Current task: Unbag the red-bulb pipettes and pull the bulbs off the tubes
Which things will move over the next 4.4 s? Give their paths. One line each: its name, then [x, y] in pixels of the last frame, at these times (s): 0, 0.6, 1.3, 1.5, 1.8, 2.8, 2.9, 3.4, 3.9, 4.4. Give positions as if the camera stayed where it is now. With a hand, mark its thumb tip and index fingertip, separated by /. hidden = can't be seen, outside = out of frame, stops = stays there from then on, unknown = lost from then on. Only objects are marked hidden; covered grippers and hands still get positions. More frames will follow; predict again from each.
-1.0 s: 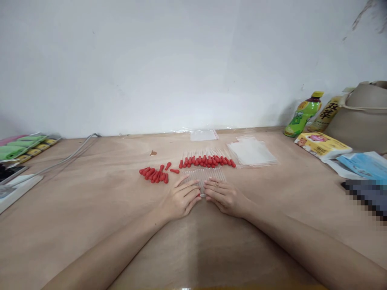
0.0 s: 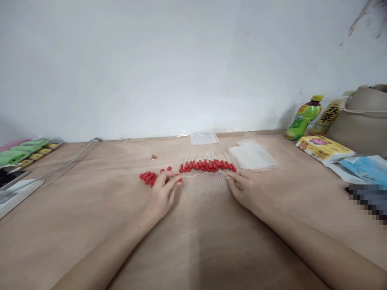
red rubber bulb: [186, 168] [186, 168] hidden hidden hidden [195, 198] [196, 199] [197, 203] [196, 205] hidden
clear pipette tube: hidden hidden hidden hidden hidden [204, 197] [205, 199] [205, 203] [206, 205] [230, 170]
left hand: [175, 182]/[180, 177] [165, 174]/[161, 177] [188, 159]/[182, 163] [187, 160]/[182, 165] unknown
right hand: [231, 178]/[226, 173] [234, 180]/[227, 174] [233, 176]/[228, 174] [231, 178]/[227, 175] [230, 179]/[226, 175] [207, 198]/[203, 195] [207, 200]/[203, 196] [206, 206]/[202, 203] [212, 207]/[205, 203] [235, 176]/[232, 173]

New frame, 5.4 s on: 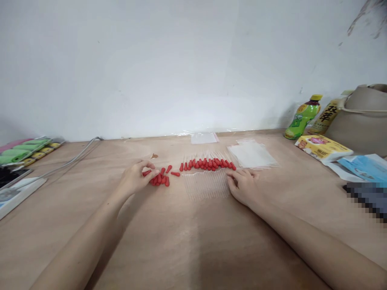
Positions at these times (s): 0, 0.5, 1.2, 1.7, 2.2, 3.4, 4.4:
red rubber bulb: [181, 168] [181, 168] [179, 163] [196, 195] [198, 196] [197, 203] hidden
clear pipette tube: hidden hidden [184, 148] [207, 194] [206, 196] [206, 203] [232, 173]
left hand: [158, 171]/[154, 170] [181, 162]/[175, 164] [177, 159]/[174, 162] [194, 195]/[194, 189] [199, 198]/[201, 193] [197, 204]/[200, 202] [172, 170]/[168, 171]
right hand: [232, 177]/[227, 176] [233, 177]/[228, 168] [230, 175]/[228, 162] [209, 195]/[206, 188] [208, 197]/[203, 190] [216, 205]/[206, 200] [238, 177]/[233, 174]

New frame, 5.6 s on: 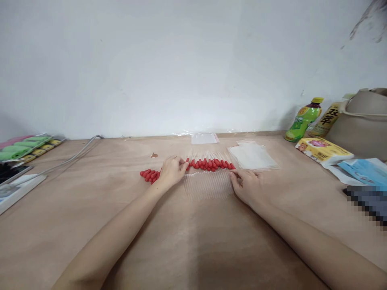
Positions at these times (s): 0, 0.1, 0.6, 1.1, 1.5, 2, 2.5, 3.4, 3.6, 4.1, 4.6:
red rubber bulb: [187, 162] [186, 164] [193, 195] [196, 199] [197, 203] [196, 207] [194, 207] hidden hidden hidden hidden
clear pipette tube: [192, 153] [194, 156] [208, 194] [204, 199] [204, 203] [204, 207] [204, 207] [232, 176] [232, 177] hidden hidden
red rubber bulb: hidden hidden [184, 167] [184, 167] [184, 167] [184, 167] [184, 167] [184, 167] [184, 167] [184, 165] [187, 175]
left hand: [187, 163]/[185, 166] [185, 166]/[183, 168] [188, 198]/[190, 195] [199, 202]/[202, 195] [198, 203]/[202, 201] [198, 206]/[200, 207] [195, 208]/[197, 208] [169, 171]/[163, 171] [172, 170]/[166, 173] [185, 160]/[179, 164] [183, 156]/[180, 159]
right hand: [232, 174]/[230, 174] [232, 174]/[230, 171] [210, 199]/[206, 188] [206, 199]/[204, 198] [205, 205]/[200, 201] [210, 210]/[203, 204] [221, 209]/[205, 204] [238, 179]/[233, 174] [236, 180]/[232, 174] [236, 177]/[232, 174] [235, 173]/[233, 168]

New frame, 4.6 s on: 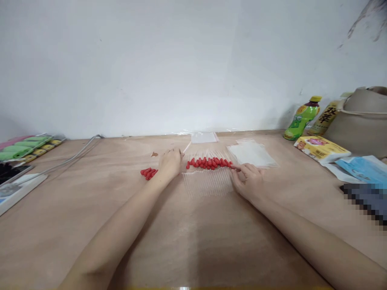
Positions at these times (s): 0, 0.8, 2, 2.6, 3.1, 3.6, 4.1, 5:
red rubber bulb: [187, 174] [195, 196] [196, 201] [196, 204] hidden hidden hidden hidden
clear pipette tube: [187, 147] [205, 195] [203, 201] [205, 203] [226, 169] [231, 174] hidden hidden
red rubber bulb: [188, 165] [188, 165] [188, 165] [188, 165] [188, 165] [188, 165] [188, 165] [180, 169]
left hand: [183, 155]/[180, 158] [194, 199]/[194, 197] [198, 201]/[201, 201] [197, 204]/[198, 204] [167, 170]/[170, 169] [162, 165]/[159, 164] [167, 159]/[162, 162] [180, 174]/[177, 174]
right hand: [234, 171]/[232, 167] [208, 197]/[204, 190] [208, 203]/[202, 200] [213, 205]/[204, 201] [231, 174]/[228, 171] [235, 177]/[231, 173] [228, 177]/[228, 176] [226, 179]/[222, 173]

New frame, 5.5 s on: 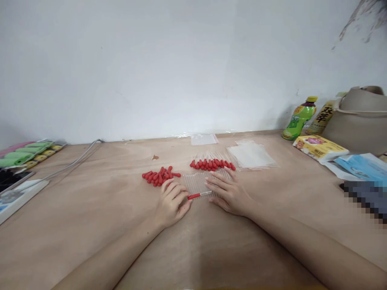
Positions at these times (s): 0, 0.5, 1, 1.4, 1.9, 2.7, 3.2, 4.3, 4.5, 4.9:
clear pipette tube: [207, 193] [206, 197] [204, 198] [206, 201] [206, 202] [228, 178] hidden hidden hidden hidden
red rubber bulb: [192, 164] [192, 164] [192, 164] [192, 164] [192, 164] [192, 164] [192, 164] [191, 195] [193, 196] [197, 194]
left hand: [190, 198]/[191, 196] [200, 201]/[204, 192] [199, 199]/[204, 195] [199, 202]/[202, 201] [195, 203]/[199, 202] [165, 166]/[165, 160] [184, 163]/[182, 162] [189, 198]/[186, 196] [191, 199]/[189, 197] [201, 203]/[202, 189]
right hand: [211, 197]/[205, 187] [208, 198]/[200, 192] [208, 200]/[200, 195] [210, 203]/[203, 198] [216, 203]/[207, 199] [228, 178]/[224, 177] [218, 190]/[220, 180] [213, 200]/[207, 182] [212, 197]/[205, 189] [211, 196]/[204, 190]

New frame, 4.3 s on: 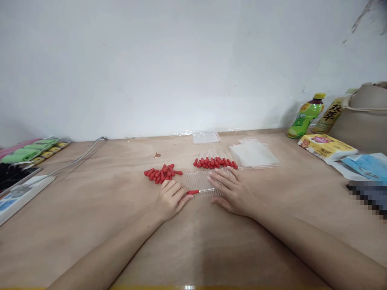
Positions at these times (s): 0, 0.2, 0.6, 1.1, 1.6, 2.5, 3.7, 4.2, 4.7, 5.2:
red rubber bulb: [192, 193] [195, 194] [198, 192] [200, 195] [199, 197] [186, 183] hidden hidden hidden hidden
clear pipette tube: [209, 190] [209, 192] [208, 192] [207, 196] [206, 197] [225, 179] [220, 185] [238, 194] [243, 202] hidden
left hand: [190, 196]/[187, 194] [192, 197]/[190, 195] [202, 201]/[203, 187] [203, 197]/[205, 192] [200, 197]/[203, 196] [185, 182]/[187, 179] [162, 160]/[160, 167] [162, 156]/[160, 162] [199, 165]/[197, 166] [209, 158]/[204, 159]
right hand: [214, 198]/[208, 181] [213, 195]/[207, 187] [212, 194]/[205, 188] [208, 198]/[202, 192] [211, 198]/[204, 195] [228, 180]/[221, 174] [216, 187]/[219, 178] [230, 185]/[239, 180] [239, 195]/[246, 195] [227, 178]/[234, 182]

